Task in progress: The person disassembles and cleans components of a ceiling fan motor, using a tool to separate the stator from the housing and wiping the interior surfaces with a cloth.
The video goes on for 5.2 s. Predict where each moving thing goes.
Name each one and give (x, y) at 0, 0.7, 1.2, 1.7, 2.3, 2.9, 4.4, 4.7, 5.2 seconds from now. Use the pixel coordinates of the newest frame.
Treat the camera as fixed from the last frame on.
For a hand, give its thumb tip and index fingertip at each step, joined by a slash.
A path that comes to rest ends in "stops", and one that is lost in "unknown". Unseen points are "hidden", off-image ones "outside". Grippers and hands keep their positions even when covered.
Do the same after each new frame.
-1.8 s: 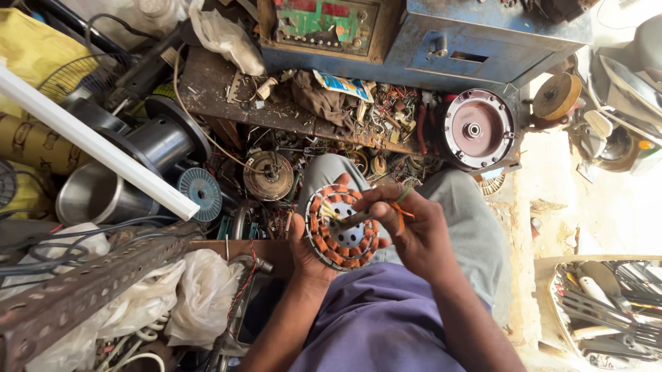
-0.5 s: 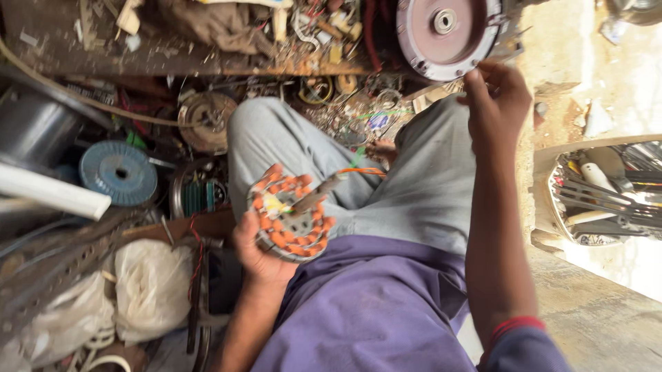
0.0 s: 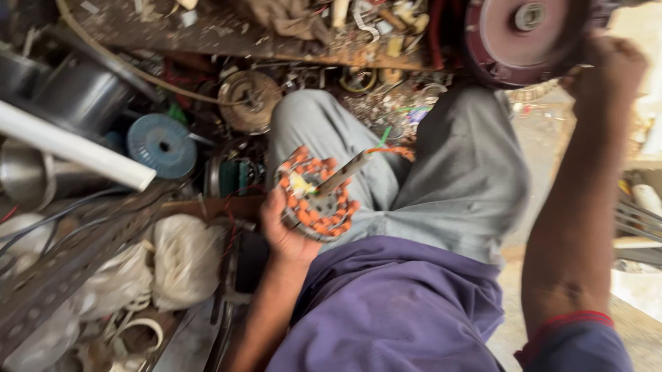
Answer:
copper-wound fan stator with shaft: (314, 198) (286, 238) (345, 254) (320, 216) (321, 211) (320, 194) (335, 192) (346, 195) (350, 199)
maroon motor cover with bearing: (532, 25) (407, 163) (392, 194) (392, 194) (392, 194) (392, 194) (392, 194) (398, 193) (398, 189)
left hand: (273, 192)/(304, 151) (316, 275)/(258, 181) (378, 302)/(325, 201) (317, 228)/(312, 160) (323, 202)/(312, 167) (340, 203)/(307, 145) (375, 219)/(330, 149) (380, 222)/(336, 148) (383, 233)/(343, 154)
right hand: (595, 40)/(595, 49) (474, 162)/(468, 164) (382, 258)/(371, 227) (410, 217)/(393, 198) (393, 198)/(389, 186) (395, 192)/(392, 179) (389, 193)/(384, 182) (424, 151)/(436, 124) (415, 146)/(411, 144)

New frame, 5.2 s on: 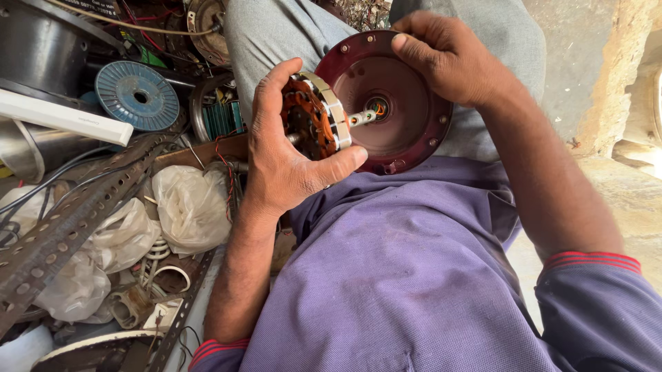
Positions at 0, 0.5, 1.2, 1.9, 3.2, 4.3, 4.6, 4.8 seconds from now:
copper-wound fan stator with shaft: (316, 122) (311, 116) (318, 114) (256, 159) (266, 163) (306, 113) stops
left hand: (361, 155)/(296, 67) (354, 148)/(288, 67) (358, 144)/(292, 62) (185, 190)/(241, 99) (250, 194)/(242, 94) (344, 142)/(271, 71) (347, 152)/(277, 74) (343, 152)/(277, 74)
right hand: (395, 46)/(392, 46) (385, 117)/(366, 95) (377, 119)/(370, 100) (362, 94)/(367, 69) (396, 131)/(378, 123) (377, 110)/(383, 104) (368, 121)/(371, 106) (376, 123)/(372, 112)

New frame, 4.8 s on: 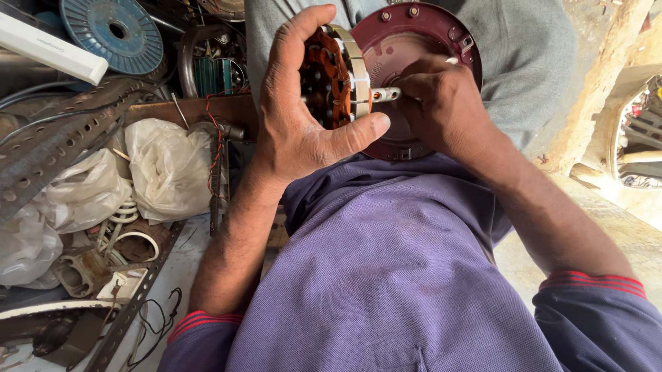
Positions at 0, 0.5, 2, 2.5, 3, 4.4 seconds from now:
copper-wound fan stator with shaft: (335, 83) (344, 84) (365, 84) (405, 107) (399, 80) (389, 129)
maroon motor cover with bearing: (405, 79) (405, 79) (409, 94) (429, 85) (415, 65) (394, 101)
left hand: (379, 125)/(323, 21) (387, 121)/(337, 23) (399, 121)/(364, 23) (418, 157)/(423, 43) (448, 156)/(426, 23) (342, 143)/(315, 91)
right hand: (398, 104)/(395, 90) (398, 91)/(396, 81) (424, 59)/(437, 13) (453, 26)/(441, 45) (501, 22)/(461, 33) (408, 139)/(467, 60)

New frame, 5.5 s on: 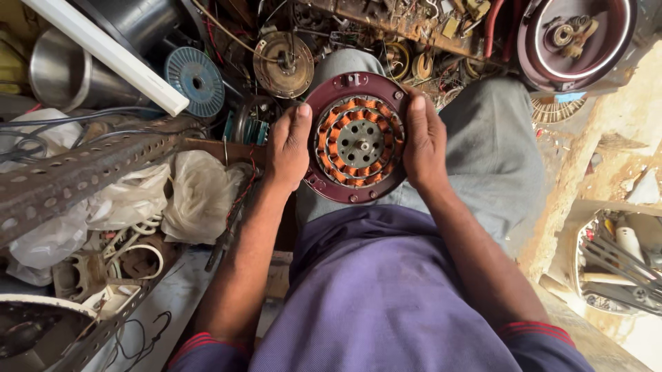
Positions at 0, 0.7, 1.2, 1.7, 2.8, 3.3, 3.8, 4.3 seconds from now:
copper-wound fan stator with shaft: (359, 142) (357, 153) (354, 155) (340, 169) (501, 120) (502, 144) (510, 141) (432, 64)
maroon motor cover with bearing: (358, 137) (355, 146) (350, 147) (347, 151) (358, 179) stops
left hand: (303, 106)/(310, 125) (299, 114)/(310, 127) (295, 126)/(305, 143) (300, 132)/(308, 141) outside outside unknown
right hand: (418, 99)/(400, 87) (413, 106)/(397, 96) (405, 104)/(384, 107) (323, 205)/(318, 125) (581, 118)/(506, 84) (591, 139)/(500, 103) (600, 140)/(508, 93) (509, 31)/(406, 15)

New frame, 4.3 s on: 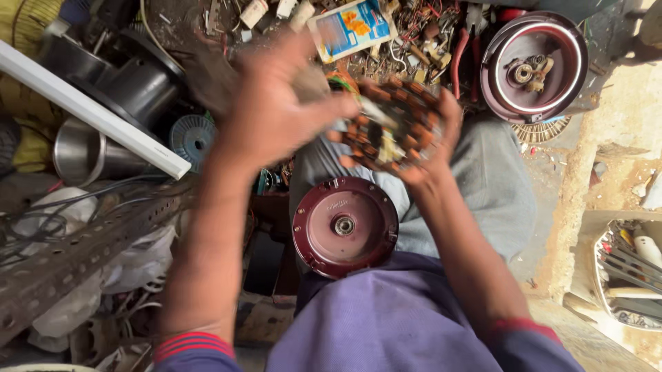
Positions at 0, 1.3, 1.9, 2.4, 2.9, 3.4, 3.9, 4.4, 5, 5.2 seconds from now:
copper-wound fan stator with shaft: (391, 126) (351, 27) (340, 22) stops
maroon motor cover with bearing: (344, 226) (346, 219) (343, 154) (340, 152) (344, 130) (335, 155) (334, 152) (335, 152) (334, 156) (334, 159)
brown cloth rag: (219, 81) (312, 91) (291, 128) (303, 144) (299, 110) (295, 161) (304, 155) (305, 153) (297, 138) (294, 140)
left hand: (351, 103)/(330, 54) (325, 33)/(311, 10) (341, 180)/(335, 146) (333, 213)/(339, 184) (375, 174)/(353, 114) (332, 186)/(335, 173) (326, 180)/(328, 177) (311, 159)/(308, 149) (329, 182)/(322, 186) (344, 160)/(335, 158)
right hand: (453, 94)/(367, 85) (381, 180)/(377, 199) (385, 128)/(371, 135) (382, 127)/(378, 141) (385, 123)/(383, 144) (381, 127)/(382, 148) (377, 128)/(381, 149) (377, 127)/(381, 145) (372, 129)/(376, 145) (369, 129)/(375, 150)

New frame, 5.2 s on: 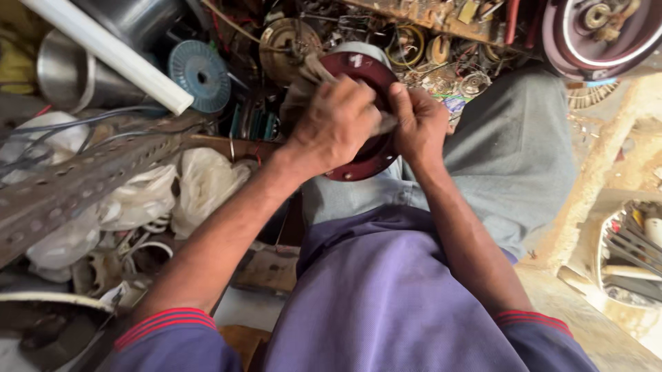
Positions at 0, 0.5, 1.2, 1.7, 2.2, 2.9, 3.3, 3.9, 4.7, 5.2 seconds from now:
maroon motor cover with bearing: (354, 116) (348, 123) (346, 122) (345, 122) (338, 125) (349, 171) (354, 174) stops
brown cloth rag: (313, 88) (305, 107) (292, 104) (290, 126) (289, 148) (214, 122) (255, 71) (280, 54) (280, 54) hidden
left hand: (368, 118)/(358, 114) (335, 136)/(331, 124) (332, 140)/(329, 138) (328, 132)/(320, 136) (343, 158)/(338, 151) (175, 98)/(171, 84) (227, 63)/(216, 42) (279, 100)/(274, 88) outside outside
right hand: (400, 85)/(402, 111) (396, 86)/(401, 107) (391, 90)/(402, 113) (391, 93)/(398, 113) (387, 88)/(392, 106) (401, 129)/(402, 152) (462, 104)/(463, 105) (583, 32)/(587, 15) (456, 98)/(458, 91) (556, 71)/(473, 43)

